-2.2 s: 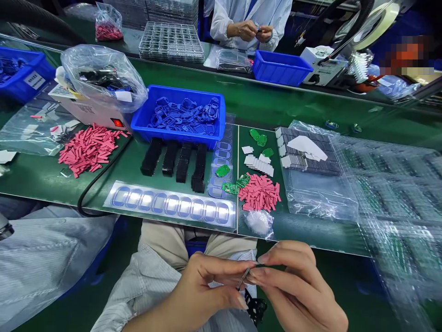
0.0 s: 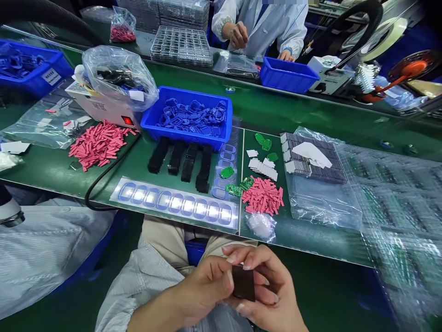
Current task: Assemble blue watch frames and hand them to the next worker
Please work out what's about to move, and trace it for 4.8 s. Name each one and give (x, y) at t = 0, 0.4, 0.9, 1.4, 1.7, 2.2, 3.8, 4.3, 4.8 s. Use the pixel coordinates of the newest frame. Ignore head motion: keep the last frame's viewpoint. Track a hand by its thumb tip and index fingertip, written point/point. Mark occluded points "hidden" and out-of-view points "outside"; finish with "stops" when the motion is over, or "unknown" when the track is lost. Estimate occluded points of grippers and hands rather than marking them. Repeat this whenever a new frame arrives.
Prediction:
dark LCD panel: (243, 282) (245, 279) (247, 279) (250, 284) (252, 288) (236, 257) hidden (266, 222) (265, 221)
left hand: (233, 277)/(266, 286) (252, 307)/(259, 264) (258, 312)/(261, 263) (264, 328)/(267, 267) outside/(268, 271) (248, 271)/(243, 246) (211, 191)/(213, 183) (202, 116)/(195, 118) (222, 133)/(216, 137)
right hand: (243, 300)/(244, 270) (260, 271)/(262, 279) (260, 267)/(258, 272) (262, 271)/(259, 277) (262, 271)/(260, 281) (273, 273)/(270, 278) unknown

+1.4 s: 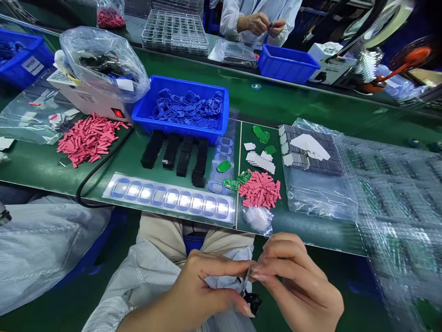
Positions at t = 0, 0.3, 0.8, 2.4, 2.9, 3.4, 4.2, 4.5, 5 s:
dark LCD panel: (246, 279) (247, 283) (232, 252) hidden (263, 215) (262, 214) (236, 245) (236, 249) (232, 249)
blue watch frame: hidden hidden hidden hidden hidden (215, 121) (233, 245) (236, 249) (232, 249)
left hand: (259, 322)/(262, 263) (259, 327)/(264, 266) (244, 266)/(239, 241) (206, 186)/(209, 178) (197, 108)/(190, 110) (217, 125)/(211, 129) (239, 266)/(234, 220) (242, 277)/(226, 217) (235, 271)/(225, 224)
right hand: (258, 265)/(255, 272) (258, 266)/(256, 276) (269, 266)/(266, 272) unknown

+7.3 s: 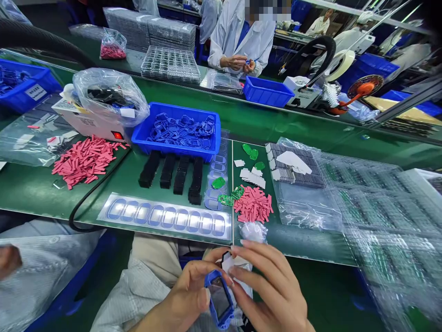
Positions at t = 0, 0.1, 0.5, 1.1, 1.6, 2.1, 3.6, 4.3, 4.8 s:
dark LCD panel: (220, 299) (223, 301) (210, 283) (195, 283) (74, 330) outside outside (140, 271) (197, 252)
blue watch frame: (220, 300) (223, 302) (210, 284) (195, 285) (74, 331) outside outside (139, 272) (197, 252)
white backlight plate: (231, 264) (233, 268) (222, 258) (215, 262) (171, 258) (71, 271) (16, 301) (196, 254) (235, 251)
clear protective film: (238, 266) (243, 268) (255, 229) hidden hidden hidden hidden hidden hidden
left hand: (208, 300)/(226, 282) (211, 300)/(231, 285) (198, 279)/(216, 272) (182, 275)/(207, 275) (50, 330)/(103, 301) outside (12, 291)/(23, 268) (124, 264)/(150, 249) (186, 254)/(199, 233)
right hand: (237, 276)/(233, 277) (244, 284)/(240, 289) (262, 248)/(260, 247) (240, 266)/(233, 279) (180, 263)/(162, 251) (68, 272)/(64, 267) (4, 303)/(5, 314) (204, 264)/(191, 243) (246, 253)/(229, 239)

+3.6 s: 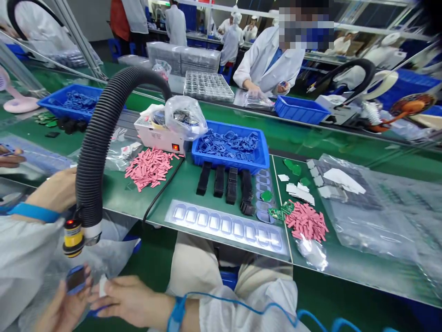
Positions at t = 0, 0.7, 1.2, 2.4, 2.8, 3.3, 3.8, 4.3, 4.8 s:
dark LCD panel: (76, 279) (244, 269) (302, 257) hidden hidden hidden hidden hidden hidden
blue watch frame: (76, 279) (244, 270) (302, 257) (286, 272) (277, 270) (288, 277) (296, 270) (314, 270) (320, 274)
white backlight plate: (103, 286) (294, 259) (332, 262) (284, 269) (275, 268) (285, 274) (295, 267) (312, 267) (318, 270)
pink connector strip: hidden hidden hidden hidden hidden hidden (331, 226) (333, 279) (327, 290)
left hand: (87, 277)/(90, 257) (235, 260)/(240, 250) (295, 257)/(293, 239) (280, 264)/(275, 253) (271, 264)/(269, 251) (279, 266)/(277, 256) (289, 260)/(288, 251) (307, 259)/(307, 253) (311, 263)/(311, 255)
right hand: (99, 285)/(93, 297) (312, 270)/(282, 249) (349, 265)/(318, 249) (316, 234)/(305, 222) (331, 188)/(325, 190) (307, 221)/(311, 219) (329, 232)/(325, 230) (348, 276)/(336, 277) (336, 286)/(323, 280)

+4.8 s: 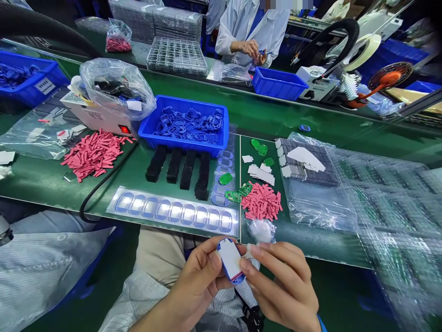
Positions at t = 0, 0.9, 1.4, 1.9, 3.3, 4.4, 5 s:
dark LCD panel: hidden hidden hidden (220, 249) (210, 243) (198, 248) (222, 221)
blue watch frame: (231, 262) (229, 253) (230, 256) (220, 251) (209, 244) (198, 248) (222, 221)
pink connector strip: (236, 277) (242, 259) (237, 254) hidden hidden hidden hidden
blue-rimmed watch lens: hidden hidden hidden hidden hidden (219, 233) (227, 212)
green circuit board: (225, 179) (225, 179) (225, 179) (225, 179) (232, 174) (244, 169) (244, 169)
left hand: (222, 252)/(232, 242) (223, 260)/(221, 235) (225, 274)/(236, 265) (218, 240)/(229, 242) (205, 240)/(210, 231) (193, 244)/(200, 236) (222, 216)/(225, 208)
right hand: (252, 269)/(239, 265) (239, 269)/(239, 243) (230, 267)/(235, 253) (216, 266)/(223, 234) (206, 209)/(212, 182) (226, 225)/(230, 222) (222, 230)/(217, 218)

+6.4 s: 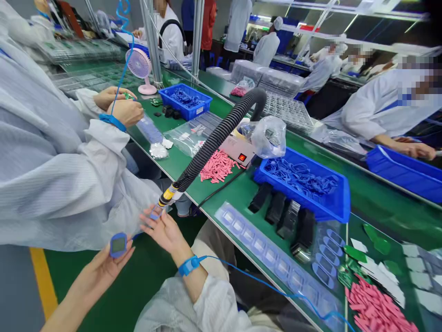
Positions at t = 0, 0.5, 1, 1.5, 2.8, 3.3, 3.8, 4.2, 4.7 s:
dark LCD panel: (119, 244) (159, 211) (113, 224) hidden outside hidden hidden hidden hidden
blue watch frame: (119, 244) (159, 211) (113, 224) hidden outside outside outside outside outside
blue-rimmed watch lens: (155, 216) (170, 224) (152, 219) (272, 298) outside outside outside outside outside
left hand: (118, 247)/(122, 228) (155, 212)/(161, 202) (115, 220)/(120, 214) unknown
right hand: (161, 206)/(152, 207) (175, 217)/(166, 216) (159, 213)/(147, 216) (291, 302)/(246, 276) outside outside outside outside outside

